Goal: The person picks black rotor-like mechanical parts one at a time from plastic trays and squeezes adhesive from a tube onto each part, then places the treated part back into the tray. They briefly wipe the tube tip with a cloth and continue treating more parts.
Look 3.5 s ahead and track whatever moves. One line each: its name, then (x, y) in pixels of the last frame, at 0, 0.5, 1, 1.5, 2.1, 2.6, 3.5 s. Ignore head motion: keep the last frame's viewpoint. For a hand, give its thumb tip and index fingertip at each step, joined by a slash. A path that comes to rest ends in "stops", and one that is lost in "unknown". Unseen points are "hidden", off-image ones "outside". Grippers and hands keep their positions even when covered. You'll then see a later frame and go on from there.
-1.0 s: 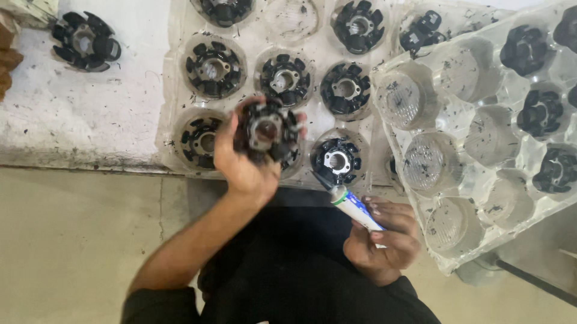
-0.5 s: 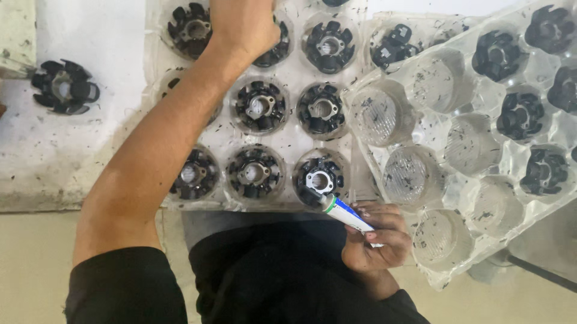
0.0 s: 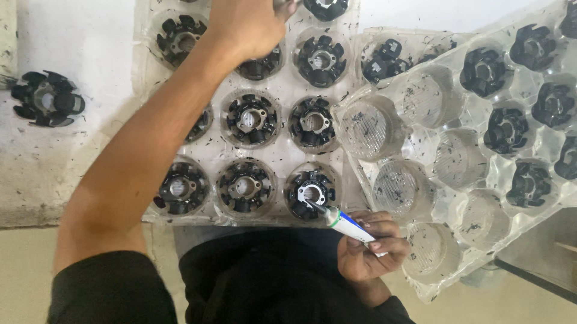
white and blue adhesive tube: (350, 227) (344, 215) (289, 252) (303, 245) (295, 272) (296, 270) (309, 266)
black rotor with metal hub: hidden (292, 248) (238, 242) (217, 220) (224, 250) (225, 247) (230, 229)
right hand: (355, 238)/(377, 244) (351, 227)/(366, 218) (303, 259)/(318, 248) (305, 256)/(334, 256) (303, 280)/(318, 297) (303, 278)/(313, 296) (315, 269)/(335, 291)

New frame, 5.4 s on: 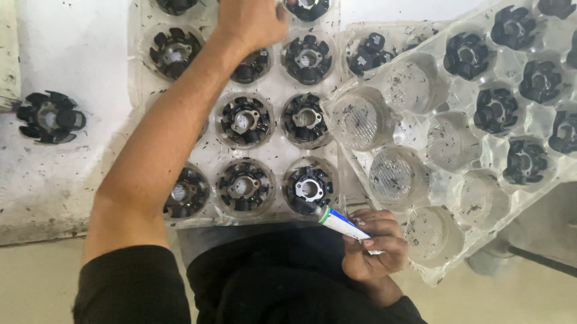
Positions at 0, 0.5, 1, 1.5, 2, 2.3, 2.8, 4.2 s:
white and blue adhesive tube: (343, 224) (336, 249) (360, 255) (312, 230) (306, 258) (305, 258) (306, 258) (317, 254)
black rotor with metal hub: (307, 59) (307, 59) (286, 83) (165, 226) (216, 252) (228, 248) (227, 243) (243, 226)
left hand: (288, 27)/(287, 20) (293, 72)/(299, 53) (281, 97)/(269, 92) (131, 264)/(150, 183) (202, 274)/(227, 228) (210, 259)/(238, 222) (200, 252)/(237, 219) (208, 216)/(241, 193)
right hand: (347, 234)/(371, 240) (344, 257)/(366, 264) (366, 267)/(390, 269) (320, 242)/(339, 229) (313, 260)/(332, 278) (310, 265)/(323, 281) (313, 262)/(327, 279) (321, 259)/(339, 276)

